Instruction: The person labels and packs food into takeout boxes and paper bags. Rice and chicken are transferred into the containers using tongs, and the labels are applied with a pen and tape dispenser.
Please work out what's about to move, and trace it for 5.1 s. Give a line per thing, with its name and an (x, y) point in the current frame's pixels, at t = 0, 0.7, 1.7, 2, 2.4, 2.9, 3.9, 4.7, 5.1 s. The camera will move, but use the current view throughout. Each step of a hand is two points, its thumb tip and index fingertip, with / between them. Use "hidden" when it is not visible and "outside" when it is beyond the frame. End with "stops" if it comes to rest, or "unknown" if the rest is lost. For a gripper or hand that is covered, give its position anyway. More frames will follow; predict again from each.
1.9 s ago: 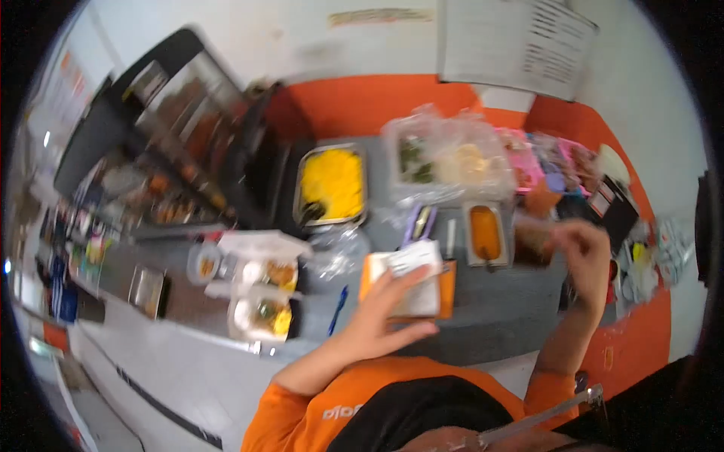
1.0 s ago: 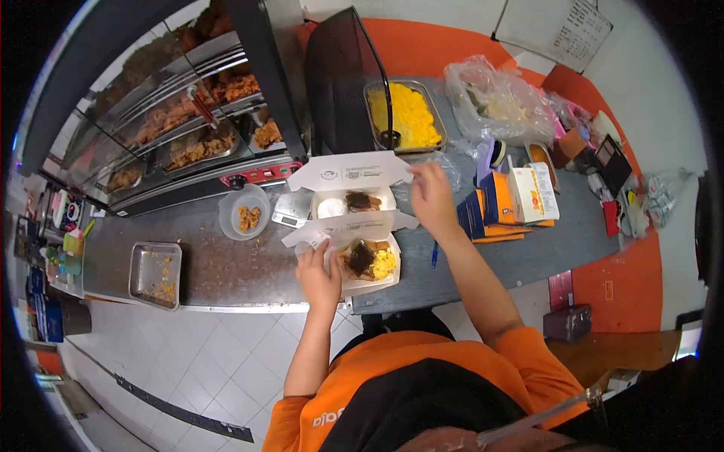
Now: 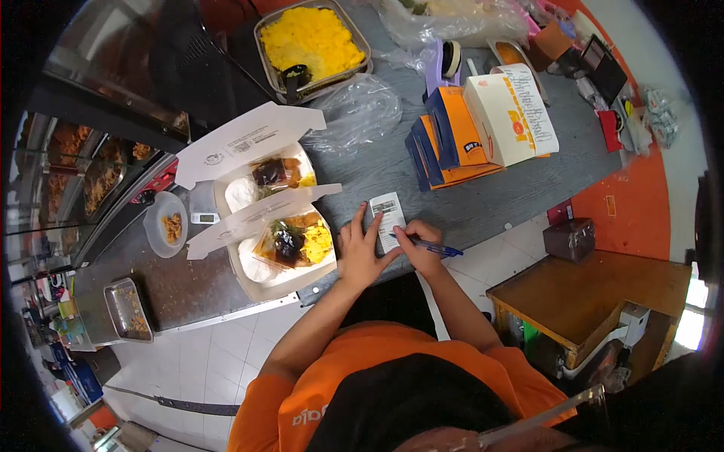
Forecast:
orange Mang Katsu takeout box: (281, 246) (281, 246) (281, 246) (281, 246) (281, 246) (281, 246) (281, 246) (281, 254) (287, 259)
blue pen: (436, 247) (430, 250) (431, 253) (443, 248) (422, 252) (432, 247) (421, 257) (349, 247) (349, 247)
right hand: (397, 230)/(406, 236) (405, 227)/(411, 237) (406, 226)/(412, 236) (412, 223)/(421, 233) (391, 229)/(402, 236) (407, 221)/(413, 229) (400, 231)/(408, 244) (325, 249)/(314, 235) (320, 241)/(323, 229)

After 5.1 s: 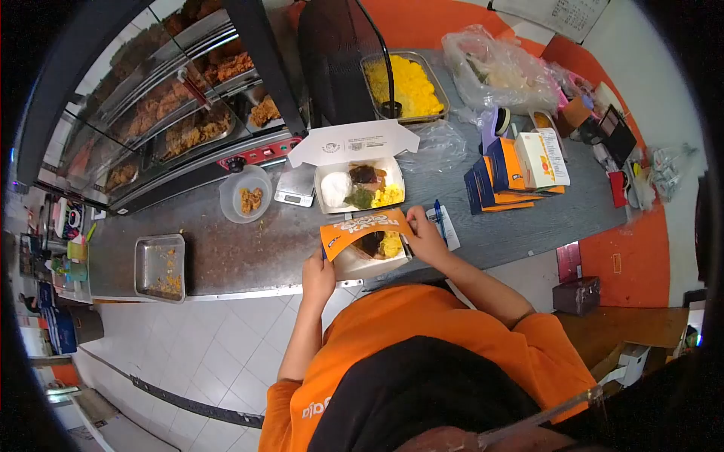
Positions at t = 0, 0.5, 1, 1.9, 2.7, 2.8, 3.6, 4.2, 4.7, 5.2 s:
orange Mang Katsu takeout box: (366, 244) (369, 250) (367, 241) (369, 239) (291, 237) (282, 237) (276, 243) stops
orange Mang Katsu takeout box: (360, 184) (360, 184) (360, 184) (360, 184) (363, 191) (371, 205) (385, 234) stops
left hand: (329, 258)/(325, 240) (361, 289)/(344, 240) (355, 280)/(352, 243) (355, 274)/(361, 239) (306, 262)/(276, 252) (299, 257)/(267, 253) (363, 252)/(357, 242) (383, 252)/(380, 240) (345, 259)/(341, 236) (355, 254)/(339, 224)
right hand: (403, 230)/(408, 220) (399, 273)/(400, 218) (397, 273)/(380, 246) (405, 249)/(375, 249) (386, 224)/(382, 221) (397, 239)/(392, 236) (412, 239)/(406, 227) (411, 240)/(402, 229) (430, 242)/(427, 219) (422, 232)/(417, 205)

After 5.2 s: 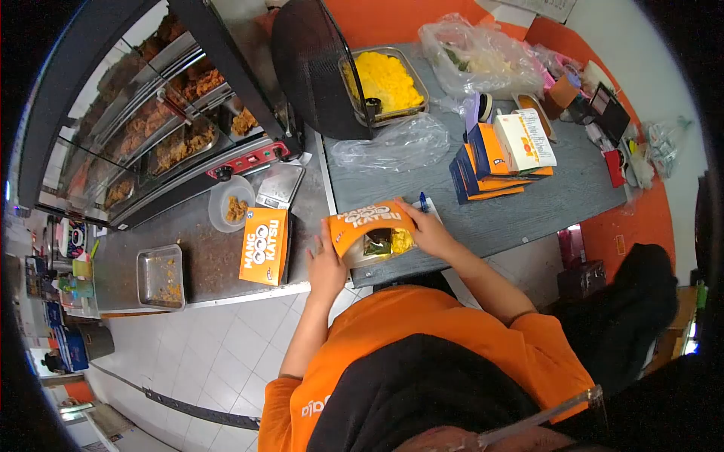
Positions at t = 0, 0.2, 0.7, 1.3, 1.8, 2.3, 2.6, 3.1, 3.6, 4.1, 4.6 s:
orange Mang Katsu takeout box: (370, 234) (368, 235) (367, 230) (379, 213) (383, 227) stops
small white printed label: (430, 210) (430, 210) (430, 210) (436, 223) (457, 207) (447, 219) (447, 215) (447, 209) (441, 210) (435, 213) (424, 215)
stack of closed takeout boxes: (503, 155) (503, 155) (503, 155) (503, 155) (503, 155) (503, 155) (507, 155) (482, 156) stops
left hand: (339, 252)/(322, 224) (353, 263)/(326, 230) (355, 267)/(354, 231) (381, 245)/(378, 211) (420, 258)/(394, 220) (423, 257)/(413, 223) unknown
right hand: (405, 226)/(398, 199) (401, 249)/(404, 208) (400, 251)/(380, 230) (436, 227)/(451, 204) (442, 217)/(442, 197) (536, 207)/(541, 201) (541, 160)/(534, 156) (494, 154)/(494, 150) (491, 143)/(496, 128) (500, 140)/(499, 142) (502, 137)/(511, 125)

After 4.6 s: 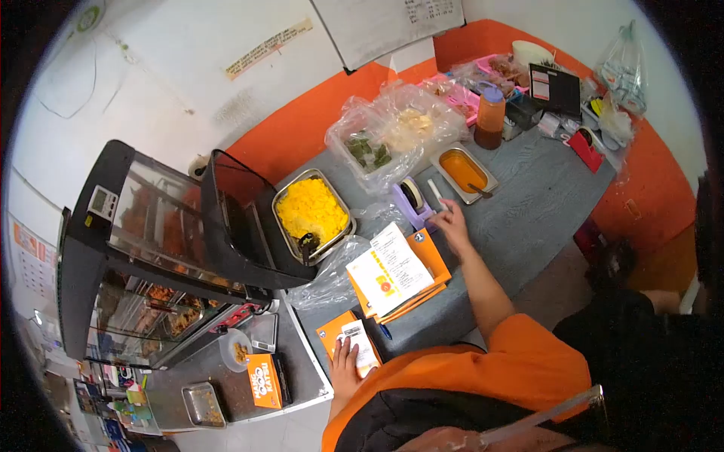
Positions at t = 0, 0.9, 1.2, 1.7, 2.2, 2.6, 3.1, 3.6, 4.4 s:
orange Mang Katsu takeout box: (267, 380) (267, 380) (267, 380) (267, 380) (267, 380) (265, 373) (265, 374) (267, 372) (283, 378)
small white printed label: (358, 346) (350, 350) (346, 354) (339, 358) stops
left hand: (374, 366)/(355, 346) (360, 366)/(351, 352) (355, 370)/(346, 356) (350, 375)/(339, 362) (346, 375)/(336, 365) (285, 384)/(249, 378) (281, 385)/(258, 370) (281, 384)/(255, 373) (293, 395)/(265, 381)
right hand: (432, 219)/(439, 199) (359, 344)/(336, 327) (357, 346)/(344, 317) (354, 345)/(342, 329) (350, 350)/(332, 331) (465, 221)/(462, 215) (432, 212)/(429, 215) (454, 244)/(453, 231) (298, 386)/(292, 355)

